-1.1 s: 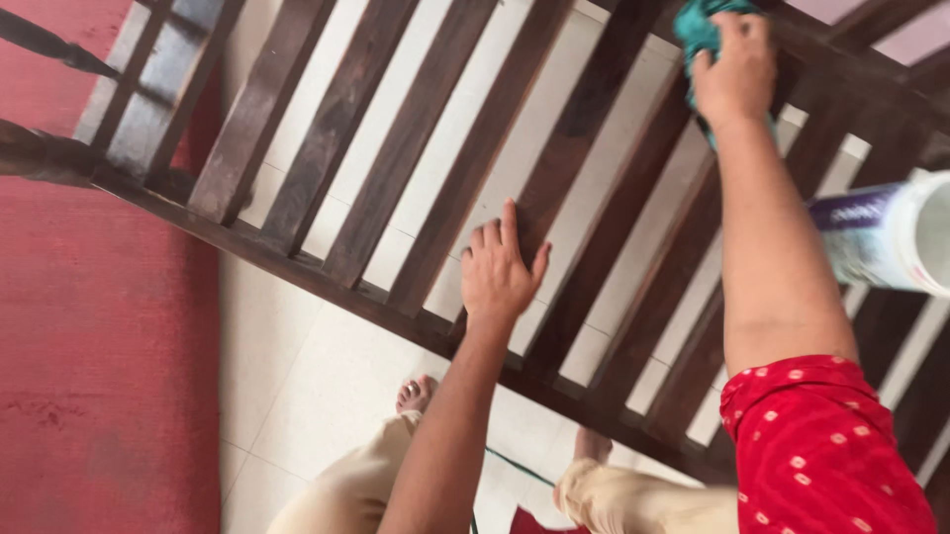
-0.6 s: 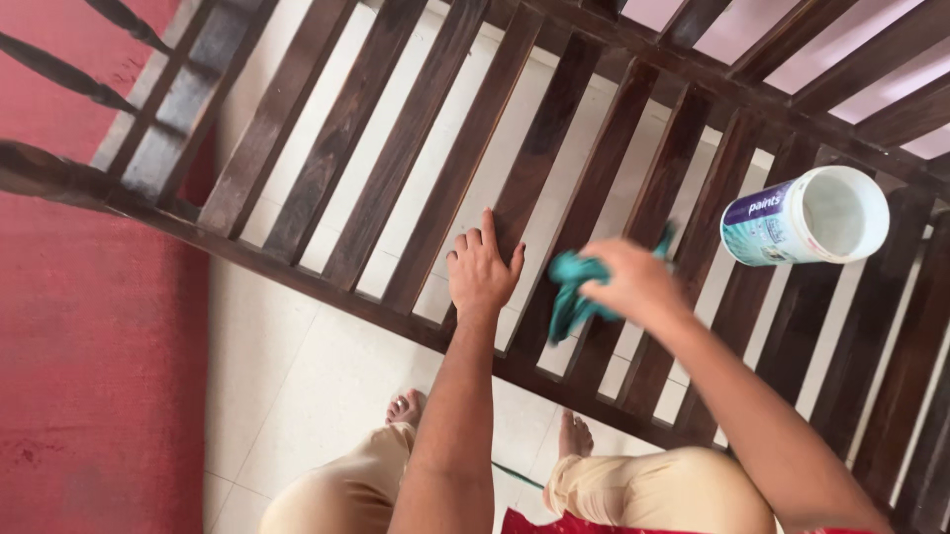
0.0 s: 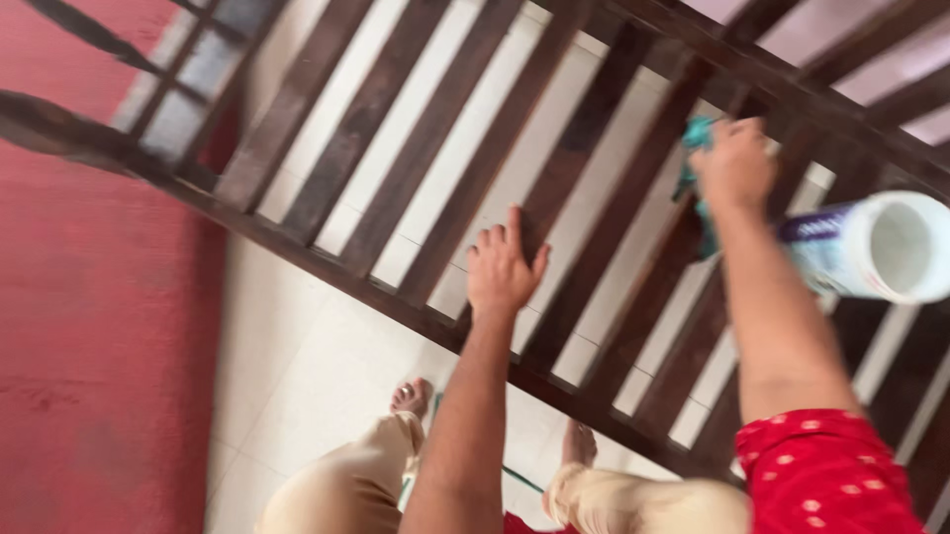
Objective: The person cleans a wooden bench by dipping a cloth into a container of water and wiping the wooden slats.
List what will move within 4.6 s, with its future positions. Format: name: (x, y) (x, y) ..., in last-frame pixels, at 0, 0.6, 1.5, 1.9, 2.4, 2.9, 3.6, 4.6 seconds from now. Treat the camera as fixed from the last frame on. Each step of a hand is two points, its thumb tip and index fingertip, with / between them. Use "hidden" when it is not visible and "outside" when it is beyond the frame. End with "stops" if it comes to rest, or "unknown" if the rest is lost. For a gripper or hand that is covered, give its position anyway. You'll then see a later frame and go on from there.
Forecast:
teal cloth: (696, 171) (646, 132) (548, 271) (587, 243) (542, 254) (542, 248) (539, 259) (530, 321)
left hand: (547, 245)/(509, 201) (540, 236)/(500, 192) (428, 265)/(407, 247) (432, 265)/(410, 248) (433, 266)/(410, 248) (433, 263)/(408, 244) (433, 261)/(409, 242) (410, 322)/(393, 311)
right hand: (699, 150)/(716, 130) (547, 150)/(549, 136) (505, 297)/(495, 277) (596, 210)/(599, 197) (483, 273)/(487, 252) (519, 262)/(492, 243) (500, 285)/(491, 265) (483, 345)/(468, 324)

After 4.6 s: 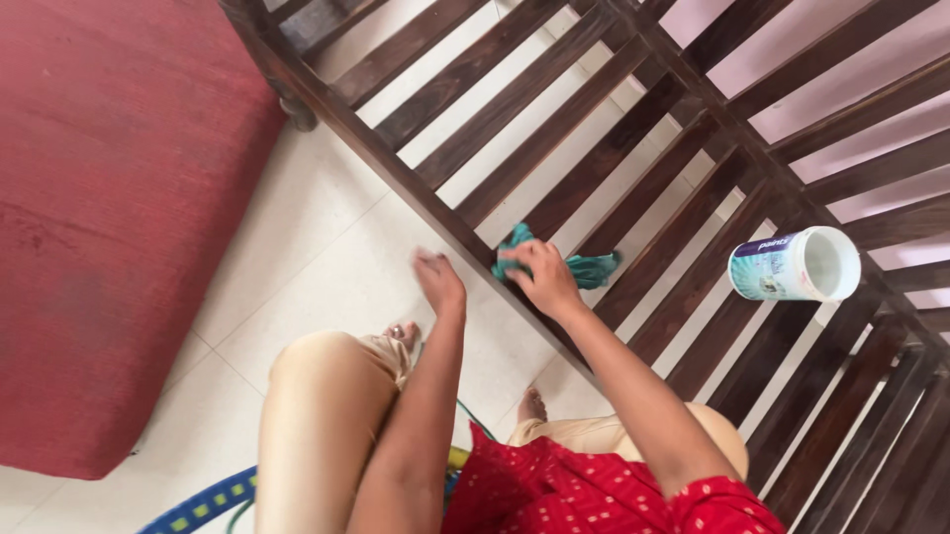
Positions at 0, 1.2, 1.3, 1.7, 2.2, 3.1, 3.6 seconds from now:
teal cloth: (552, 261) (542, 278) (545, 289) (553, 235) (561, 241) (609, 280) (592, 268)
left hand: (439, 254)/(424, 244) (446, 265)/(423, 262) (446, 264)/(426, 260) (463, 255)/(458, 248) (498, 255)/(461, 244) stops
right hand: (509, 272)/(503, 252) (473, 271)/(475, 264) (492, 296)/(493, 283) (531, 260)/(531, 236) (546, 212)/(550, 198) (612, 237)/(620, 226) (597, 256)/(591, 233)

